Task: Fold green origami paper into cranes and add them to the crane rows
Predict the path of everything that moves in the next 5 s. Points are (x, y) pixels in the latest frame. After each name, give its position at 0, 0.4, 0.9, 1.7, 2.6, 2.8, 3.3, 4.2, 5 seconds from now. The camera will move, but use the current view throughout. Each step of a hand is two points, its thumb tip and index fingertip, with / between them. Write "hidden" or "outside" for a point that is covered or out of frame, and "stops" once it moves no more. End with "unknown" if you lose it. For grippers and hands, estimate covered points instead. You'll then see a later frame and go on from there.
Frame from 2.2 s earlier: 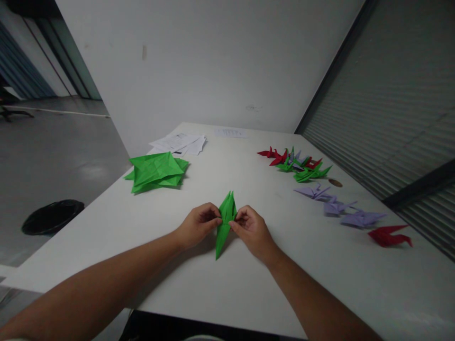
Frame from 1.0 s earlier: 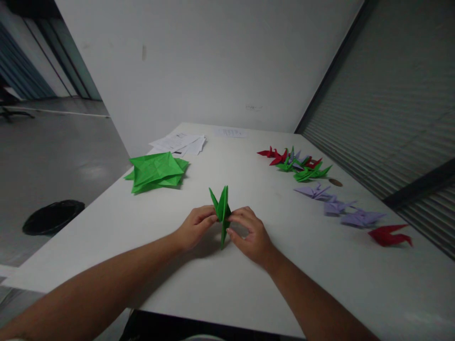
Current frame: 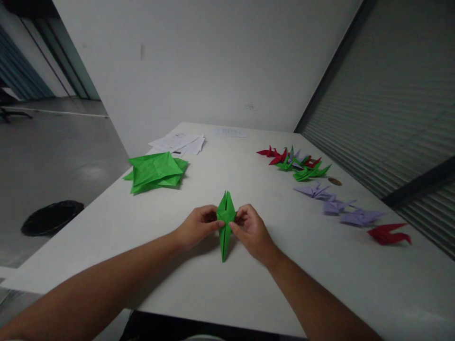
green origami crane: (226, 220) (228, 220) (228, 210) (228, 211) (228, 212) (227, 213) (226, 214) stops
right hand: (230, 223)/(237, 219) (233, 218)/(235, 220) (232, 222)/(231, 219) (231, 221)/(238, 219) (230, 222)/(238, 216) (228, 225)/(236, 219) (224, 234)/(230, 227) (225, 232)/(230, 230) (226, 231)/(224, 226)

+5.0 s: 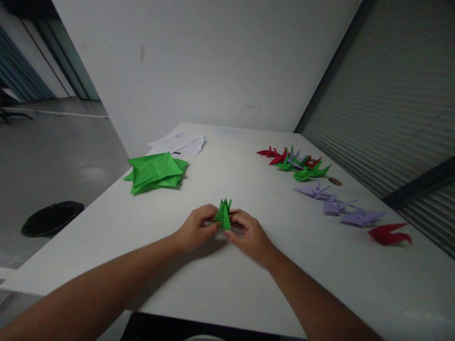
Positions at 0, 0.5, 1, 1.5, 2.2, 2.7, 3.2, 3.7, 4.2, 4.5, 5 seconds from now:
green origami crane: (224, 216) (223, 220) (225, 225) (224, 230) (226, 219) stops
left hand: (223, 226)/(224, 225) (219, 227)/(225, 228) (217, 231)/(222, 232) (222, 232)/(221, 232) (225, 228)/(219, 220) (227, 232)/(220, 216) (228, 229)/(219, 213) (226, 224)/(217, 214) (225, 220)/(221, 220) (220, 213)/(222, 216) (225, 220)/(215, 213)
right hand: (226, 232)/(224, 227) (226, 228)/(224, 228) (228, 227)/(224, 230) (228, 229)/(226, 229) (225, 231)/(228, 224) (224, 225)/(231, 229) (225, 224)/(231, 227) (229, 223)/(232, 216) (234, 220)/(231, 219) (237, 220)/(233, 222) (232, 221)/(237, 216)

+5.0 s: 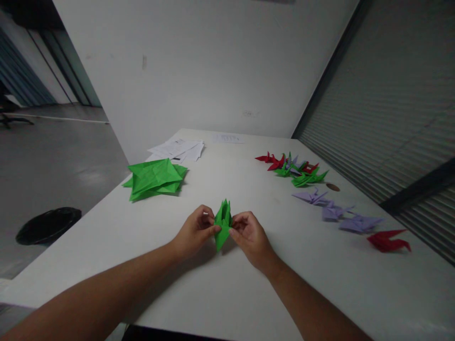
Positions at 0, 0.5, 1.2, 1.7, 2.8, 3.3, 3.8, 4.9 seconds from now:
left hand: (223, 228)/(213, 221) (223, 231)/(217, 225) (222, 231)/(217, 217) (224, 232)/(217, 231) (223, 227)/(217, 224) stops
right hand: (230, 229)/(235, 224) (231, 230)/(233, 225) (230, 232)/(234, 218) (228, 237)/(229, 232) (230, 230)/(232, 230) (233, 227)/(233, 230) (236, 229)/(228, 230) (230, 232)/(234, 233)

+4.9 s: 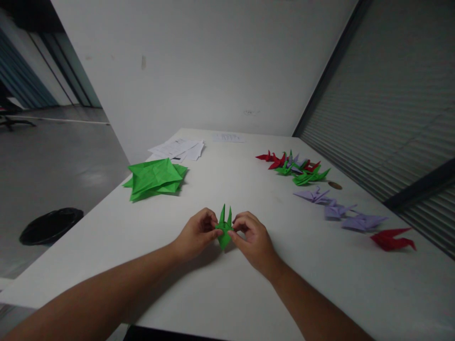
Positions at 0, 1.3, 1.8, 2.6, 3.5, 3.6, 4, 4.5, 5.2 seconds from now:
left hand: (225, 232)/(215, 224) (219, 234)/(231, 227) (220, 234)/(232, 228) (219, 223)/(209, 215) (220, 223)/(213, 221) (221, 223)/(213, 222) (221, 225)/(215, 224) (221, 231)/(220, 231) (220, 227)/(217, 228)
right hand: (231, 231)/(235, 233) (242, 221)/(241, 218) (241, 222)/(239, 217) (234, 235)/(233, 233) (234, 239)/(235, 237) (234, 239)/(235, 238) (233, 239)/(235, 235) (234, 236)/(236, 227) (234, 234)/(234, 232)

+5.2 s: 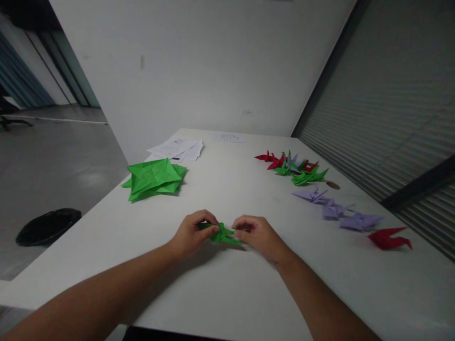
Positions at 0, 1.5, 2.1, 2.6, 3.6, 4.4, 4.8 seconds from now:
green origami crane: (221, 234) (222, 236) (220, 223) (223, 226) (223, 228) stops
left hand: (219, 227)/(216, 228) (223, 230)/(216, 229) (218, 224)/(214, 215) (221, 228)/(217, 223) stops
right hand: (233, 234)/(233, 231) (232, 229)/(235, 222) (227, 235)/(230, 224) (226, 233)/(229, 225) (226, 232)/(231, 224) (229, 231)/(232, 221) (227, 231)/(230, 226)

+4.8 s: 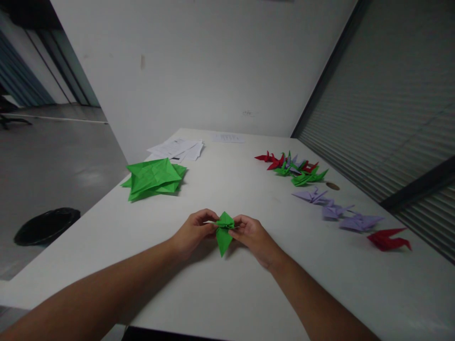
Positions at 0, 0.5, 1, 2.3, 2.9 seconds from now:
left hand: (221, 227)/(218, 221) (224, 228)/(219, 224) (221, 237)/(222, 226) (217, 238)/(218, 223) (217, 234)/(219, 224)

